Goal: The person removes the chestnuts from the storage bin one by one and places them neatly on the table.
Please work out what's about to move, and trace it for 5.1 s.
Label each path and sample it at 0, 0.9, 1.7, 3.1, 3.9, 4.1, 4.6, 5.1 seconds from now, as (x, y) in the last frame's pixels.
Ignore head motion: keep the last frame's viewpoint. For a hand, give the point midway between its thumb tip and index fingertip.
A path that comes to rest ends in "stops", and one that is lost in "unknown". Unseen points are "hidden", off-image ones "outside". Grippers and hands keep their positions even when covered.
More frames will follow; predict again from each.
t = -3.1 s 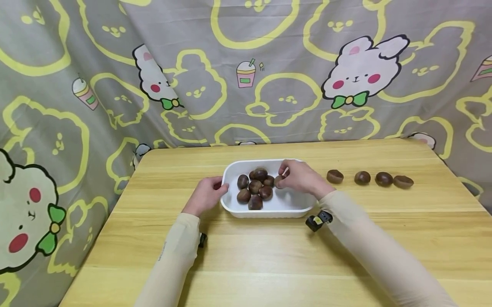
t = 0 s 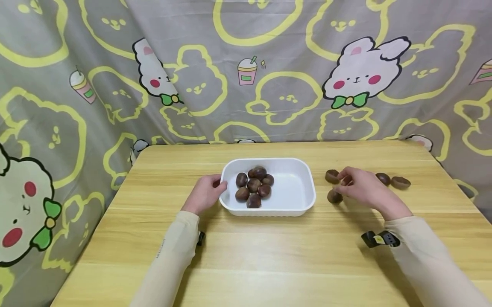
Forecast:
reddish-brown chestnut: (264, 191) (264, 191) (266, 193) (278, 187) (298, 182) (305, 182) (337, 179) (361, 189)
right hand: (336, 184) (270, 189) (262, 195) (275, 188) (297, 181) (303, 181) (335, 178) (362, 186)

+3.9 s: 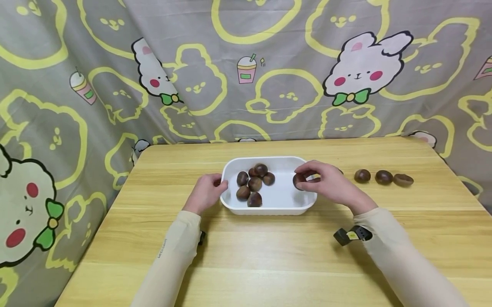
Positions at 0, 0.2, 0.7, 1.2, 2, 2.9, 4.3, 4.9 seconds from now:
reddish-brown chestnut: (299, 181) (305, 180) (338, 177) (363, 187) (371, 196) stops
right hand: (297, 180) (304, 179) (337, 176) (364, 183) (369, 192) (366, 191) (274, 165) (260, 166)

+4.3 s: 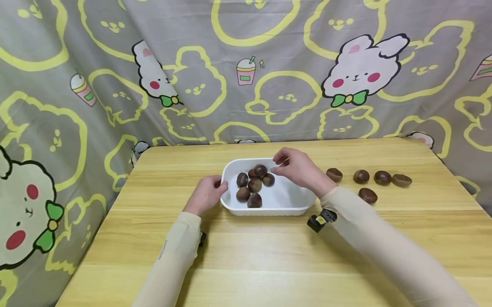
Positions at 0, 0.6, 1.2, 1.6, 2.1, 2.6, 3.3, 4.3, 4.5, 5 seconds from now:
dark brown chestnut: (261, 171) (261, 170) (258, 174) (257, 180) (257, 176) (257, 174) (264, 171) (286, 174) (294, 173) (317, 175)
right hand: (274, 166) (260, 167) (258, 175) (256, 179) (256, 175) (255, 173) (263, 170) (287, 172) (295, 170) (318, 172)

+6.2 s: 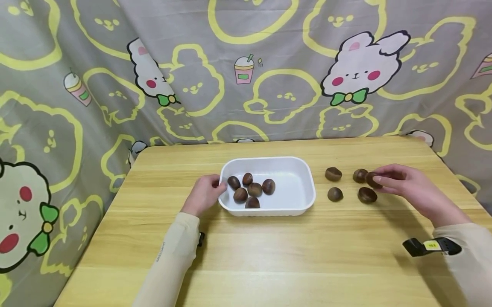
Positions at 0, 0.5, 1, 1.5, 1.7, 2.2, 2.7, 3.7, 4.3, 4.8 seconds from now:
dark brown chestnut: (374, 180) (386, 187) (389, 195) (391, 196) (392, 198) stops
right hand: (378, 177) (388, 185) (391, 191) (393, 194) (391, 197) (391, 200) (392, 190) (284, 176) (272, 180) (269, 185)

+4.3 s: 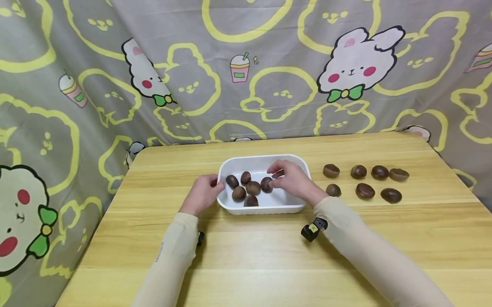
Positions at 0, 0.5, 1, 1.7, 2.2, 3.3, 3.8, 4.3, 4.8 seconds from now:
oval brown chestnut: (267, 185) (267, 184) (267, 186) (267, 187) (270, 183) (295, 174) (305, 171) (323, 169) (338, 172)
right hand: (270, 178) (267, 183) (266, 186) (265, 186) (268, 182) (294, 171) (304, 168) (323, 165) (337, 167)

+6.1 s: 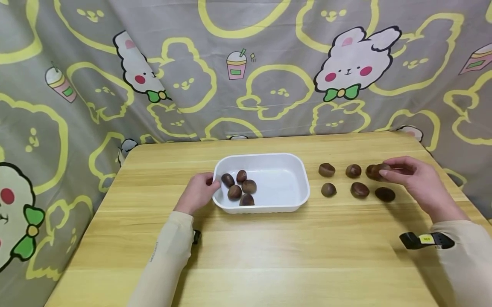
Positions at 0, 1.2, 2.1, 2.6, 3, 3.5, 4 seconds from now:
oval brown chestnut: (381, 171) (404, 195) stops
right hand: (387, 168) (410, 188) (416, 177) (351, 161) (291, 176) (257, 191) (245, 196)

